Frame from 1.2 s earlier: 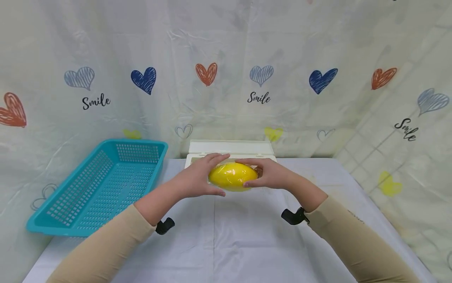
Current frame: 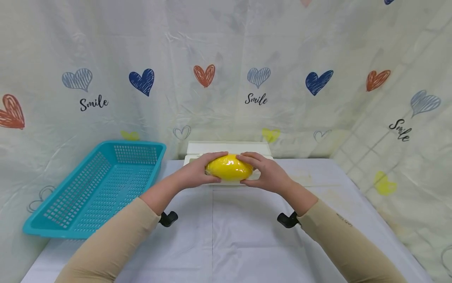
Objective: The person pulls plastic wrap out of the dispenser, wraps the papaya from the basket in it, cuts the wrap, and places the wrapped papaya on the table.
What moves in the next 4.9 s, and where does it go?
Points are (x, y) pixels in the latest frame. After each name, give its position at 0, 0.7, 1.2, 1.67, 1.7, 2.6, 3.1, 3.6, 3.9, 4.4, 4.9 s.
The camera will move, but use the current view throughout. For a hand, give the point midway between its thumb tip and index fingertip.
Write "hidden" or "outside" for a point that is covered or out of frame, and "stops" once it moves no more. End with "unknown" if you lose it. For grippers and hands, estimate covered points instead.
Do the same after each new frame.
yellow papaya: (230, 167) (229, 154) (226, 136) (227, 123) (226, 122) (222, 166) (225, 197) (228, 197) (227, 195) (225, 197) (230, 188)
clear plastic wrap sheet: (230, 167) (231, 158) (231, 146) (231, 140) (231, 140) (232, 167) (230, 188) (229, 188) (228, 187) (228, 187) (252, 192)
left hand: (230, 168) (222, 154) (222, 134) (223, 121) (223, 121) (223, 166) (224, 191) (222, 189) (221, 188) (219, 185) (235, 169)
right hand: (246, 171) (247, 157) (247, 139) (248, 126) (248, 125) (250, 168) (247, 192) (242, 192) (242, 191) (245, 190) (271, 172)

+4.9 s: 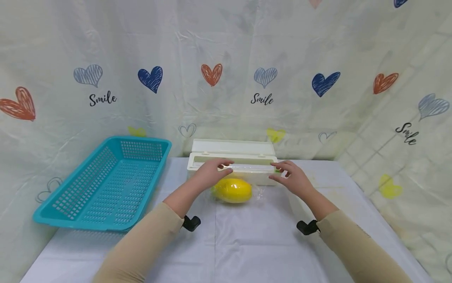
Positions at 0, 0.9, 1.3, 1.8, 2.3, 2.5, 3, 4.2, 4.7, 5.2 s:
green sliding cutter tab: (278, 169) (278, 169) (279, 169) (277, 169) (275, 169) (266, 169) (263, 169) (255, 169) (234, 168) (200, 167)
left hand: (240, 168) (281, 165) (283, 173) (280, 171) (275, 172) (269, 171) (265, 171) (258, 171) (237, 171) (204, 170)

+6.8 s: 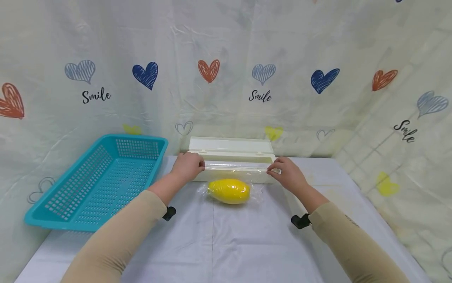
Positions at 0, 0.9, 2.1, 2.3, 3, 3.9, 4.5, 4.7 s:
yellow papaya: (230, 191) (229, 200) (230, 209) (229, 208) (230, 209) (233, 204) stops
clear plastic wrap sheet: (233, 182) (233, 191) (233, 207) (232, 207) (233, 209) (236, 206) (235, 210) (235, 210)
left hand: (209, 170) (208, 180) (206, 214) (206, 213) (219, 200) (226, 185) (217, 205) (223, 208)
right hand: (274, 174) (278, 186) (276, 217) (274, 217) (259, 196) (251, 209) (248, 197) (244, 199)

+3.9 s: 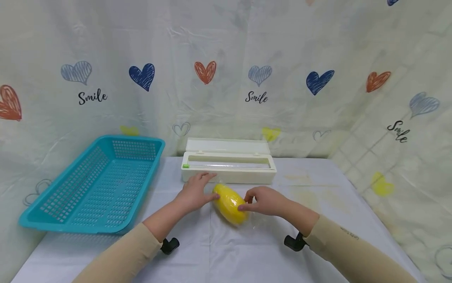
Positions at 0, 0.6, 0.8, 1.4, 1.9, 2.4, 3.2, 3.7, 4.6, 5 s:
clear plastic wrap sheet: (232, 207) (232, 211) (232, 211) (231, 214) (226, 218) (226, 219) (226, 218) (227, 221) (226, 217) (224, 215)
left hand: (223, 186) (214, 206) (220, 208) (228, 205) (224, 207) (221, 228) (228, 240) (227, 243) (226, 229) (226, 220)
right hand: (248, 210) (245, 197) (241, 199) (240, 202) (236, 207) (246, 218) (247, 240) (245, 237) (241, 227) (240, 220)

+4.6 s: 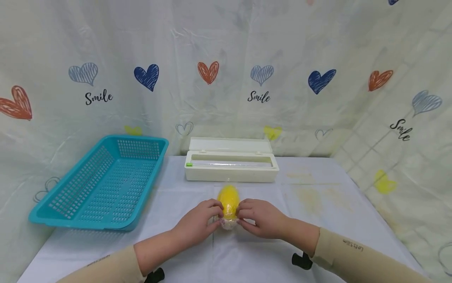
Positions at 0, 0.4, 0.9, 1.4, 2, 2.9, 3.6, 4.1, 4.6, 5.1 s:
clear plastic wrap sheet: (229, 215) (227, 212) (228, 210) (227, 211) (229, 211) (228, 208) (227, 208) (227, 203) stops
left hand: (229, 226) (229, 217) (228, 210) (227, 205) (229, 203) (233, 207) (231, 204) (221, 197) stops
right hand: (243, 224) (243, 218) (242, 212) (237, 208) (241, 204) (241, 192) (238, 196) (248, 201) (245, 194) (237, 196)

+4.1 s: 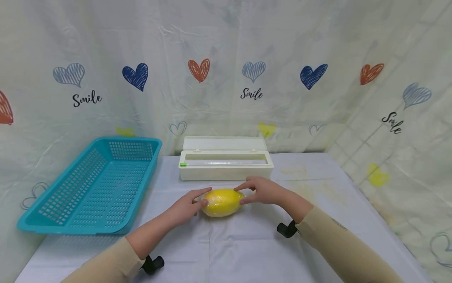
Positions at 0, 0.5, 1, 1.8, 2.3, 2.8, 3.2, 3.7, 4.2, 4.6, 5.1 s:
clear plastic wrap sheet: (222, 202) (223, 202) (223, 201) (225, 208) (224, 208) (222, 209) stops
left hand: (216, 196) (217, 198) (217, 196) (222, 193) (222, 194) (219, 213) (222, 238) (214, 235) (217, 230) (214, 239) (212, 227)
right hand: (243, 199) (240, 192) (232, 195) (236, 195) (235, 193) (227, 192) stops

